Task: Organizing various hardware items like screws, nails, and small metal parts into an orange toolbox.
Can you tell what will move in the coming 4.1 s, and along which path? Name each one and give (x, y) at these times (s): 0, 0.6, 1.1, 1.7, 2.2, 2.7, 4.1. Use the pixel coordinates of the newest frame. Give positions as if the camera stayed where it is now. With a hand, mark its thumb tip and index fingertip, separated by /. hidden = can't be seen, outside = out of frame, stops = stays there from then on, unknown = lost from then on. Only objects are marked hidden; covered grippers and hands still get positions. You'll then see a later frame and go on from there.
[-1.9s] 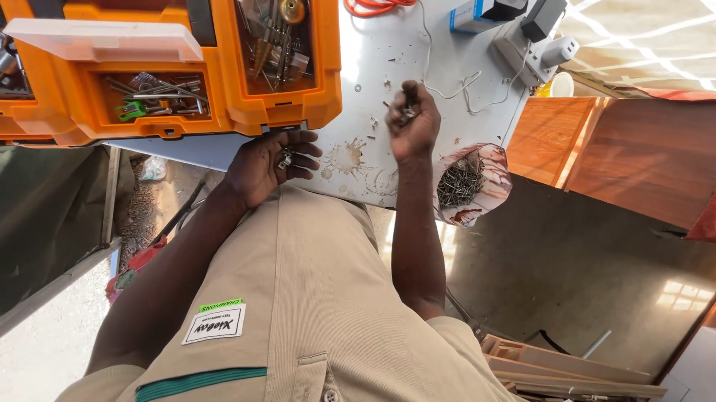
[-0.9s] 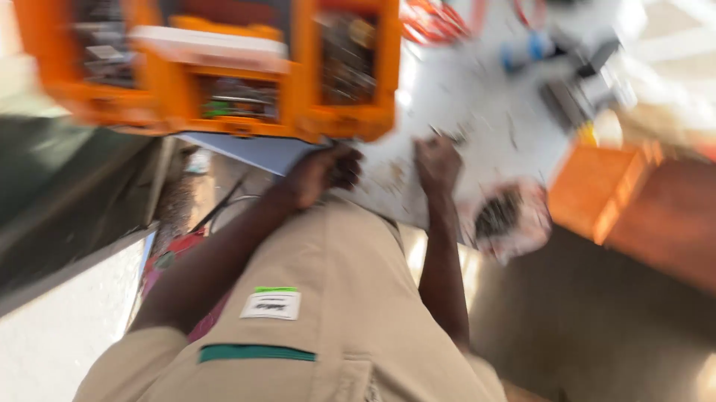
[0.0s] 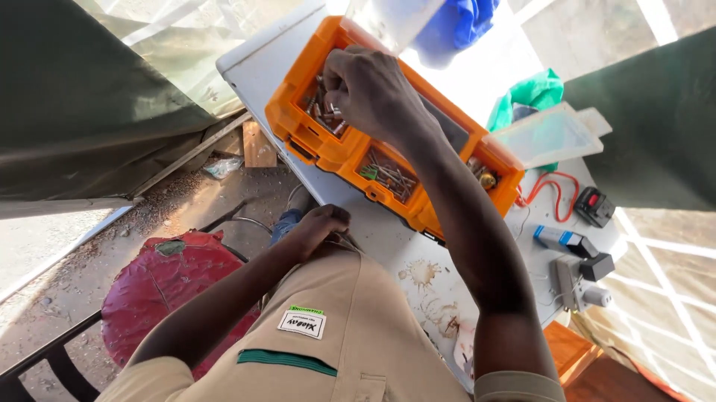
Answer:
bunch of bent metal pins and keys: (493, 263) (493, 263) (493, 263) (493, 263) (493, 263) (489, 260) (445, 251)
left hand: (344, 230)/(348, 224) (291, 136)/(317, 130) (334, 116)/(345, 113) (420, 273)/(421, 270) (428, 266)/(428, 263) (447, 279)/(449, 278) (466, 234)/(466, 249)
right hand: (335, 96)/(341, 99) (400, 158)/(404, 146) unknown

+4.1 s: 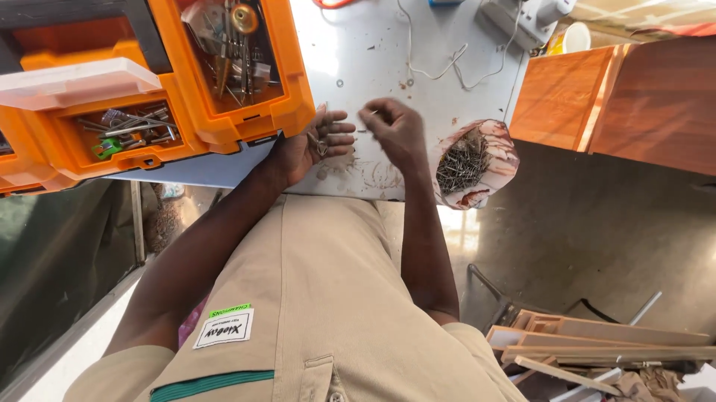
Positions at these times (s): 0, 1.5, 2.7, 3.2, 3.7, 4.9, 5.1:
left hand: (324, 105)/(346, 116) (319, 114)/(336, 126) (324, 117)/(340, 127) (326, 120)/(341, 131) (326, 120)/(339, 132) (304, 110)/(334, 120) (303, 111)/(334, 121)
right hand: (363, 114)/(364, 110) (381, 101)/(390, 93) (388, 92)/(393, 90) (413, 88)/(408, 85) (405, 81)/(405, 88) (363, 51)/(363, 47) (355, 57)/(361, 57)

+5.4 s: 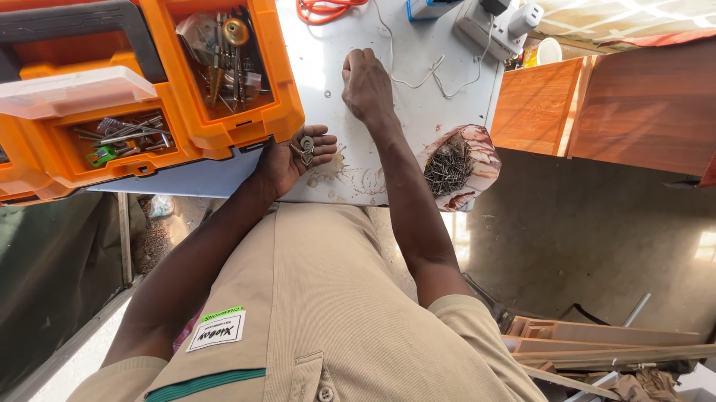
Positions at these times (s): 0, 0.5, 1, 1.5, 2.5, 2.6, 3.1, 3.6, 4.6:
large flat washer: (307, 143) (306, 143) (300, 148) (300, 154) (299, 176) (272, 180) (175, 174) (65, 166) (65, 166)
bunch of bent metal pins and keys: (302, 154) (302, 153) (296, 156) (271, 161) (150, 183) (120, 197) (5, 261) (95, 227) (124, 181)
left hand: (297, 120)/(326, 129) (290, 117)/(324, 127) (289, 117)/(320, 126) (355, 140)/(366, 163) (99, 147)/(156, 126) (70, 167)/(121, 142) outside (138, 236)/(115, 182) (149, 248)/(150, 158)
right hand: (347, 72)/(348, 72) (330, 96)/(331, 88) (313, 125)/(313, 122) (358, 143)/(354, 176) (329, 134)/(264, 147) (278, 153)/(250, 177) (97, 147)/(64, 156) (70, 216)/(54, 198) (125, 185)/(133, 187)

